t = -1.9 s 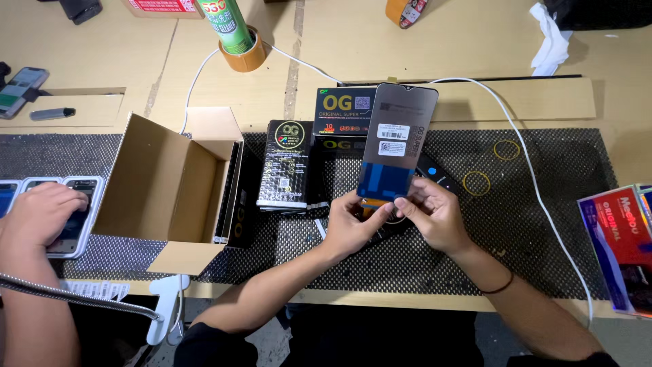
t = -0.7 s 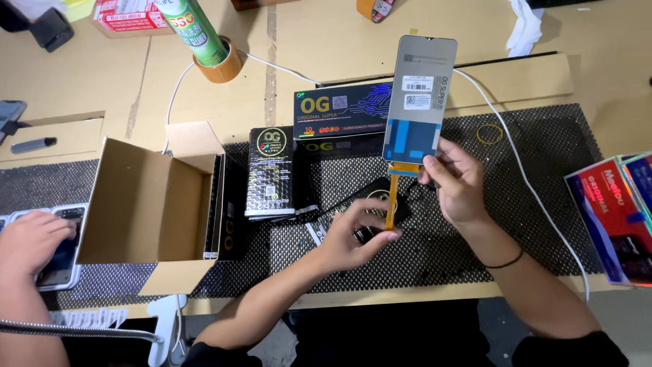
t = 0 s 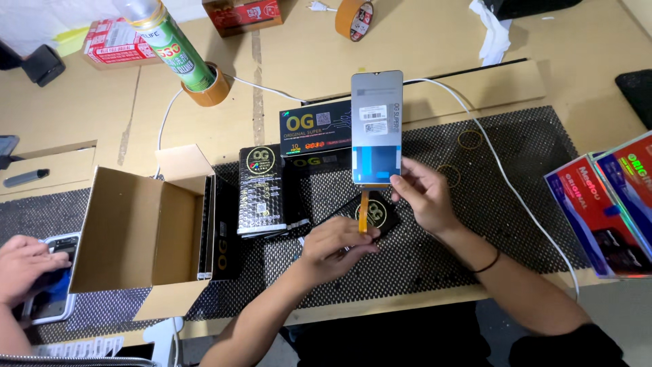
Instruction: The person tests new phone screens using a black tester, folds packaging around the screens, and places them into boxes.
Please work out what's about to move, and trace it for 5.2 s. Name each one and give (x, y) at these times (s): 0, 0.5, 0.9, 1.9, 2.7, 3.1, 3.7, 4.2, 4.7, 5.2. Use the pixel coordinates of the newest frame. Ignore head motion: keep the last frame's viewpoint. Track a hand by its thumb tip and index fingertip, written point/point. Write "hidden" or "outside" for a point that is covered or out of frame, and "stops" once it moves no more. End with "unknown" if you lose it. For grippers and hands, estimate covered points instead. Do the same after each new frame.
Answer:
phone screen with orange flex cable: (377, 128) (361, 144) (349, 173) (354, 214) (355, 184) (364, 172) (392, 189) (390, 199) (345, 156) (325, 155)
clear protective film with OG logo: hidden hidden hidden hidden hidden (364, 172) (392, 189) (391, 199) (357, 208) (382, 214)
left hand: (379, 247)/(375, 242) (363, 219)/(376, 220) (355, 234)/(369, 242) (360, 233)/(360, 220) (309, 201)/(314, 198) (326, 198)/(326, 189) (378, 235)/(375, 208) (388, 239)/(385, 212) (346, 203)/(331, 183) (340, 201)/(319, 179)
right hand: (394, 179)/(390, 159) (384, 194)/(377, 175) (379, 223)/(369, 210) (379, 224)/(365, 237) (396, 186)/(405, 166) (424, 167)/(425, 161) (442, 149)/(446, 148) (402, 174)/(407, 176) (382, 234)/(382, 232) (432, 225)/(435, 219)

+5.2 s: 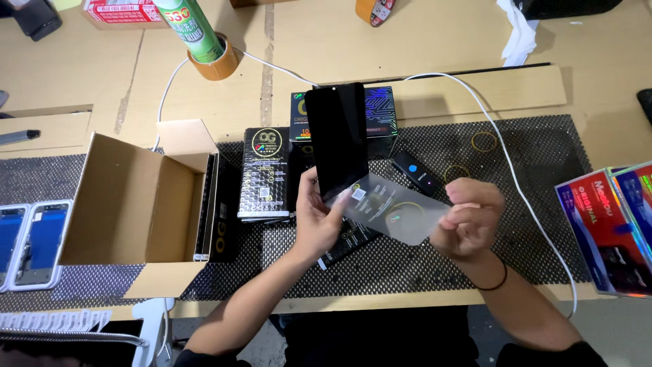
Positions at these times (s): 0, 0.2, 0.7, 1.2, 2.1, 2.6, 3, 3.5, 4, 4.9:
phone screen with orange flex cable: (338, 141) (344, 143) (355, 147) (353, 144) (342, 137) (340, 137) (350, 139) (352, 143) (353, 143) (344, 132)
clear protective film with OG logo: (395, 209) (400, 212) (408, 209) (404, 208) (401, 203) (377, 217) (343, 237) (344, 246) (344, 244) (359, 209)
left hand: (349, 190)/(329, 166) (355, 196)/(337, 169) (361, 201)/(342, 169) (357, 200)/(340, 168) (348, 199)/(327, 164) (347, 196)/(327, 165) (347, 199)/(336, 167) (355, 205)/(344, 170) (352, 200)/(345, 173) (338, 189)/(333, 160)
right hand: (448, 224)/(451, 218) (463, 217)/(465, 211) (479, 205)/(477, 198) (474, 208)/(473, 200) (470, 203)/(468, 198) (409, 255)/(419, 247) (344, 296)/(347, 289) (328, 306)/(325, 299) (334, 305)/(333, 301) (383, 222)/(356, 200)

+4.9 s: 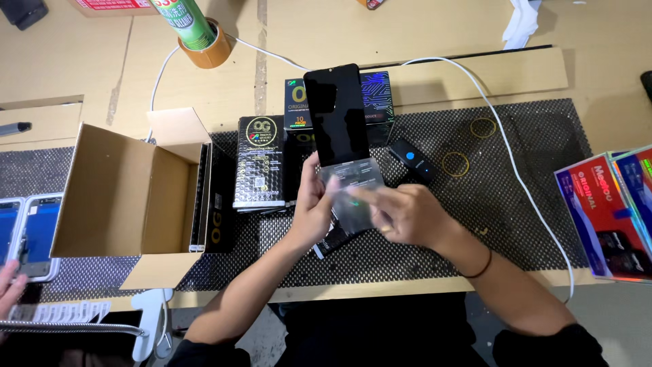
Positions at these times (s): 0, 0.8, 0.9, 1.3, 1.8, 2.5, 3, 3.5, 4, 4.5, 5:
phone screen with orange flex cable: (337, 117) (397, 165) (399, 165) (391, 174) (389, 199) (334, 140) (334, 140) (336, 142) (332, 138) (333, 139) (321, 136)
black tester with blue button: (414, 160) (414, 160) (414, 160) (414, 160) (414, 160) (410, 159) (410, 159) (404, 174) (387, 189) (376, 195) (381, 170)
clear protective film with OG logo: (354, 196) (397, 165) (399, 165) (391, 174) hidden hidden hidden hidden hidden hidden hidden
left hand: (332, 176)/(327, 146) (368, 207)/(377, 173) (369, 206)/(378, 173) (341, 184)/(358, 167) (339, 183)/(365, 199) (326, 169)/(326, 151) (328, 169)/(326, 153) (328, 171)/(326, 153) (325, 169)/(320, 151) (325, 170)/(322, 152) (315, 167)/(312, 151)
right hand: (378, 208)/(350, 187) (429, 167)/(410, 118) (433, 163)/(415, 115) (437, 144)/(428, 134) (415, 181)/(424, 168) (407, 164)/(417, 140) (412, 175)/(409, 151) (394, 185)/(397, 155) (381, 190)/(385, 172) (374, 210)/(372, 189) (386, 180)/(386, 168)

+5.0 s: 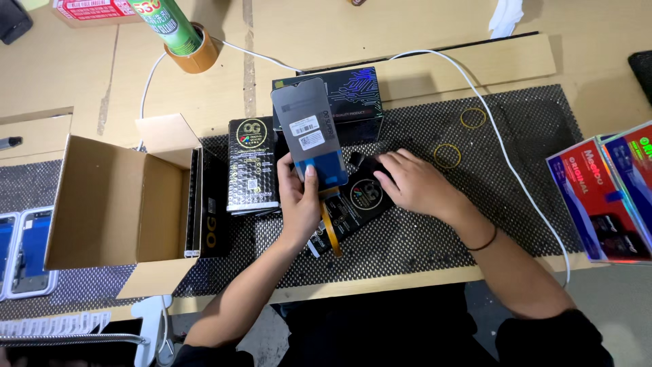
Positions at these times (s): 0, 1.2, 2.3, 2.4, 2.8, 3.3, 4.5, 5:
phone screen with orange flex cable: (310, 136) (330, 143) (332, 143) (332, 143) (332, 144) (336, 148) (393, 168) (441, 121)
black OG bubble sleeve: (347, 212) (347, 212) (347, 212) (347, 212) (347, 212) (347, 212) (347, 212) (359, 206)
black tester with blue button: (372, 166) (415, 212) (408, 221) (407, 221) (407, 219) (410, 156) hidden (412, 171)
left hand: (306, 167)/(302, 151) (323, 172)/(320, 156) (324, 168)/(322, 152) (325, 169)/(323, 154) (322, 171)/(321, 156) (326, 171)/(325, 160) (352, 188)/(364, 189) (372, 249)/(354, 178)
right hand: (378, 176)/(378, 164) (415, 219)/(409, 215) (408, 228)/(400, 227) (408, 230)/(401, 227) (396, 232)/(401, 222) (414, 160)/(406, 148) (409, 159)/(424, 123) (472, 113)/(503, 91)

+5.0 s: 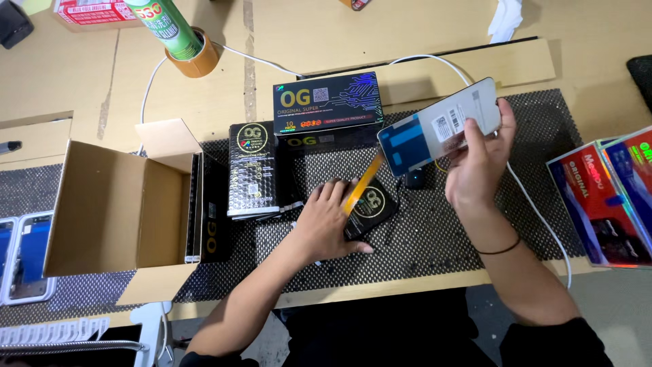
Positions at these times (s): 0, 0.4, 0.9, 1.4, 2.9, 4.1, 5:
phone screen with orange flex cable: (440, 126) (435, 127) (429, 131) (421, 136) hidden hidden hidden
black OG bubble sleeve: (359, 212) (342, 200) (348, 202) (353, 195) (100, 180) (179, 209) (179, 209)
black OG bubble sleeve: (252, 168) (252, 168) (252, 168) (252, 168) (252, 168) (253, 163) (348, 191)
left hand: (371, 254)/(354, 183) (362, 225)/(345, 159) (362, 220)/(353, 166) (367, 215)/(348, 157) (148, 233)/(107, 193) (285, 159)/(241, 142) (363, 215)/(363, 160)
right hand: (470, 118)/(501, 97) (465, 117)/(496, 97) (461, 119)/(491, 99) (446, 128)/(470, 106) (405, 167)/(410, 149) (402, 167)/(402, 160) (391, 161)/(379, 160)

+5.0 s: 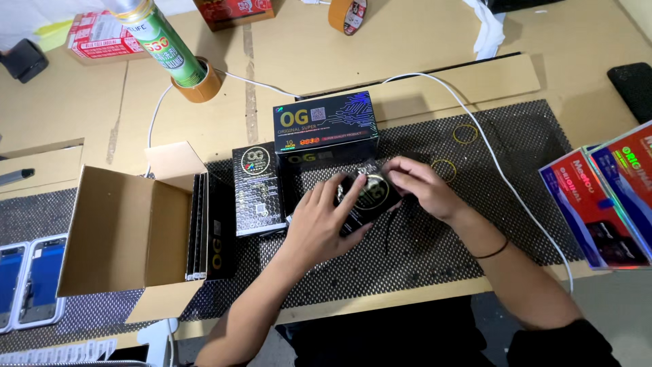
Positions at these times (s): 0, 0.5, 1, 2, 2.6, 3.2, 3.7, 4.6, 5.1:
phone screen with orange flex cable: hidden (397, 181) (463, 145) (345, 171) (355, 154) (353, 155) (346, 159) (353, 158) (301, 136)
black OG bubble sleeve: (351, 204) (354, 207) (358, 218) (344, 240) stops
left hand: (367, 227)/(365, 174) (368, 230)/(373, 183) (376, 249)/(374, 193) (334, 195)/(335, 180) (361, 207)/(354, 193) (349, 196)/(351, 212) (352, 201)/(352, 216) (354, 197)/(353, 211) (315, 177)/(325, 176)
right hand: (392, 174)/(380, 173) (391, 185)/(388, 189) (511, 108)/(513, 124) (363, 210)/(358, 204) (373, 196)/(365, 188) (365, 208)/(362, 181) (359, 220)/(362, 183) (369, 213)/(360, 186) (357, 230)/(359, 188)

